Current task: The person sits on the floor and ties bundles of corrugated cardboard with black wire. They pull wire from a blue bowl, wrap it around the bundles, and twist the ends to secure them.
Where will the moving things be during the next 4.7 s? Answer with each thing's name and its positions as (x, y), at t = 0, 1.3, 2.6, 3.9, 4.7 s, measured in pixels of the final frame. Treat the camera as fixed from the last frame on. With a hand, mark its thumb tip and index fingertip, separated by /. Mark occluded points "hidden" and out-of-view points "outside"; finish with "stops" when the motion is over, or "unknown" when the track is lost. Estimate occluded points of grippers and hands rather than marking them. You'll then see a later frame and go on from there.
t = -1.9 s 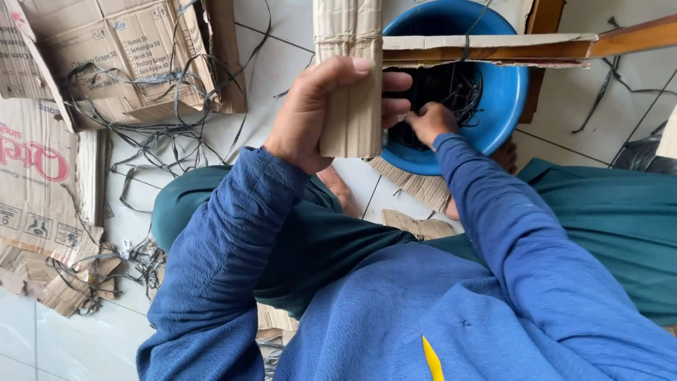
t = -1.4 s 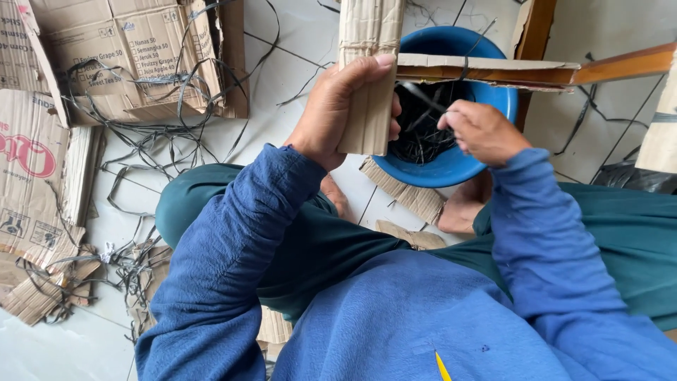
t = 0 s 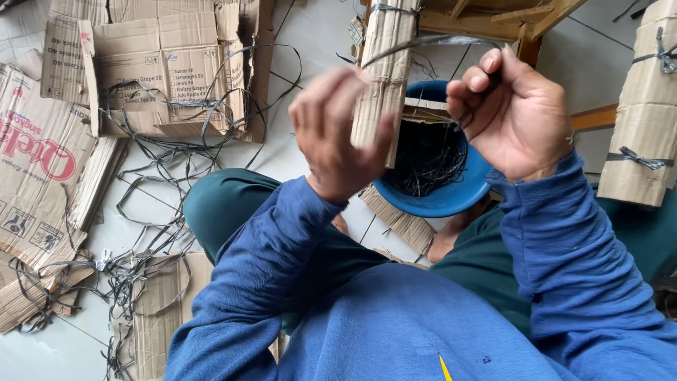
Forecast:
black plastic tie strip: (428, 41) (495, 111) (369, 111) (382, 99) (392, 97)
left hand: (390, 110)/(365, 80) (480, 126)/(488, 82) (375, 139)/(379, 144) (403, 160)/(367, 92) (416, 124)/(399, 88)
right hand: (508, 52)/(491, 67) (514, 85)/(480, 114) (394, 120)/(385, 124) (421, 101)/(415, 122) (435, 114)/(429, 132)

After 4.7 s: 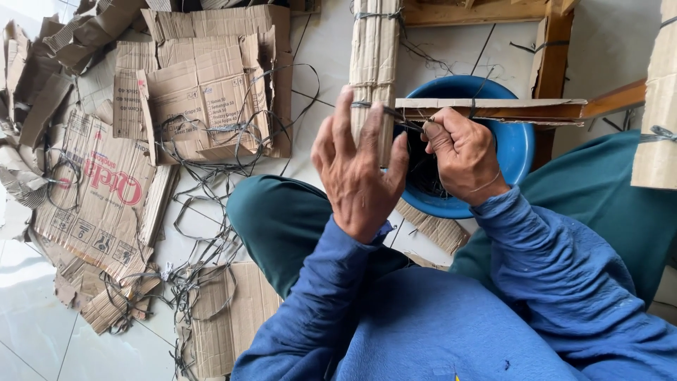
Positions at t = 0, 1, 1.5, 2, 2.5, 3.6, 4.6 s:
black plastic tie strip: (383, 108) (408, 104) (403, 104) (391, 100) (376, 97) (373, 120) hidden
left hand: (402, 133)/(379, 101) (397, 111)/(399, 108) (397, 107)/(400, 100) (391, 110)/(395, 112) (386, 117)/(398, 106) (349, 115)/(358, 133) (343, 109)/(345, 136)
right hand: (428, 120)/(426, 137) (430, 88)/(419, 110) (421, 85)/(421, 83) (404, 108)/(406, 79) (392, 108)/(386, 94) (408, 110)/(426, 127) (279, 60)/(295, 95)

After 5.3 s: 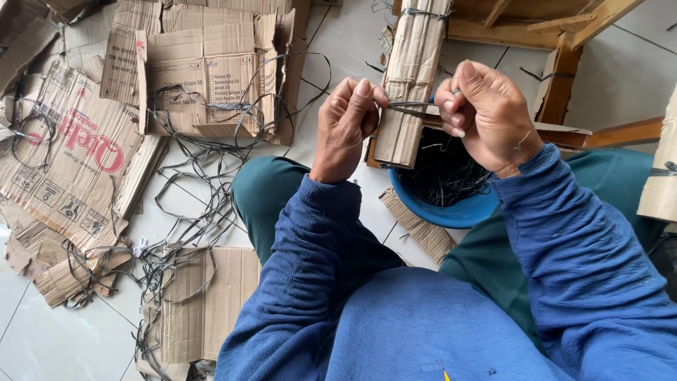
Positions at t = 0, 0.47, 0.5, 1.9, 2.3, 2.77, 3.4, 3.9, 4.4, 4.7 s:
black plastic tie strip: (404, 107) (401, 109) (402, 109) (398, 104) (403, 111) (408, 112) (409, 102) stops
left hand: (367, 82)/(376, 103) (382, 109)/(384, 101) (385, 112)/(385, 101) (386, 97)/(372, 95) (389, 103)/(391, 98) (397, 107)/(394, 97) (382, 93)/(385, 93) (397, 92)/(399, 91) (397, 96)/(399, 89) (392, 94)/(393, 84)
right hand: (462, 63)/(461, 102) (431, 69)/(427, 98) (427, 73)/(427, 101) (400, 82)/(402, 81) (382, 50)/(378, 36) (381, 52)/(384, 70) (485, 78)/(474, 95) (612, 38)/(606, 51) (547, 63)/(512, 55) (453, 98)/(448, 95)

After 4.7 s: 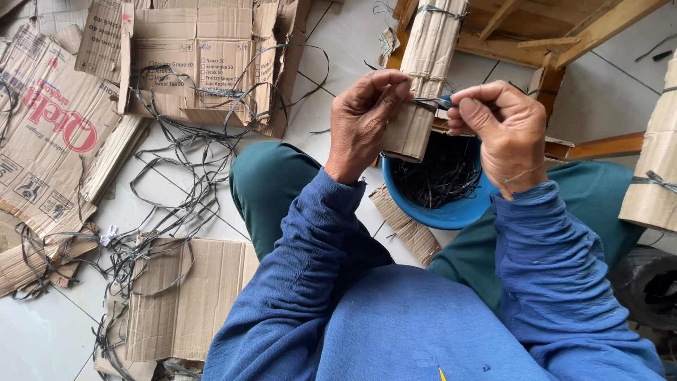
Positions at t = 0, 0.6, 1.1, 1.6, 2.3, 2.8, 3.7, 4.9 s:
black plastic tie strip: (425, 102) (420, 90) (405, 107) (398, 102) (388, 91) (394, 98) (393, 93) (427, 103)
left hand: (406, 90)/(407, 80) (403, 97)/(405, 92) (400, 98)/(407, 88) (395, 92)/(401, 95) (397, 86)/(383, 70) (394, 103)/(370, 60) (406, 106)/(399, 101) (386, 116)/(389, 119)
right hand: (462, 100)/(458, 97) (391, 93)/(397, 89) (409, 72)/(408, 63) (407, 89)/(417, 90) (399, 89)/(396, 88) (405, 88)/(402, 87) (410, 91)/(412, 96) (450, 101)/(458, 109)

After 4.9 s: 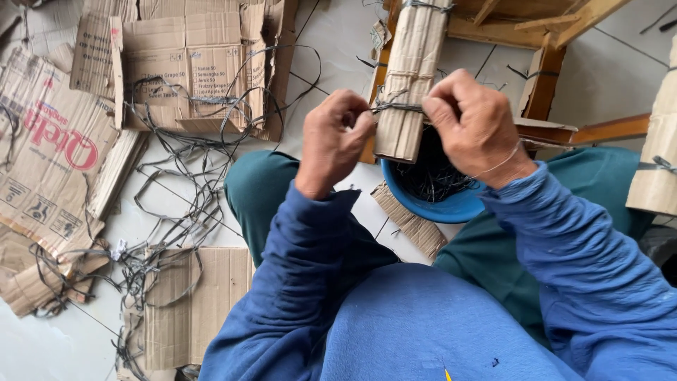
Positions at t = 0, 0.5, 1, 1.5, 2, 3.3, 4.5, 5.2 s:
black plastic tie strip: (396, 106) (382, 174) stops
black plastic tie strip: hidden hidden hidden hidden (495, 173) (418, 10) (433, 29) (410, 41)
left hand: (365, 116)/(367, 120) (382, 35)/(365, 28) outside outside/(393, 18) outside outside outside outside
right hand: (427, 98)/(437, 104) (462, 111)/(462, 119) (437, 183)/(432, 180) (408, 192)/(417, 197) (494, 138)/(483, 154) (503, 64)/(485, 82) (523, 83)/(515, 84) (485, 93)/(480, 98)

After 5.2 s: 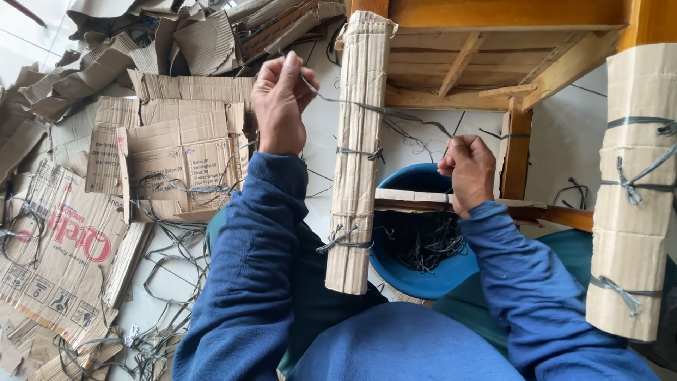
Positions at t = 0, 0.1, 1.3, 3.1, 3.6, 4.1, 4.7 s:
black plastic tie strip: (370, 108) (372, 100) (388, 86) (439, 46) (426, 66) (427, 56) (418, 66)
left hand: (292, 58)/(292, 68) (310, 73)/(312, 81) (374, 89)/(379, 75) (431, 51)/(425, 82) (429, 40)/(425, 70) (410, 47)/(420, 30) (408, 48)/(413, 54)
right hand: (456, 140)/(451, 146) (456, 134)/(450, 137) (412, 62)/(415, 78) unknown

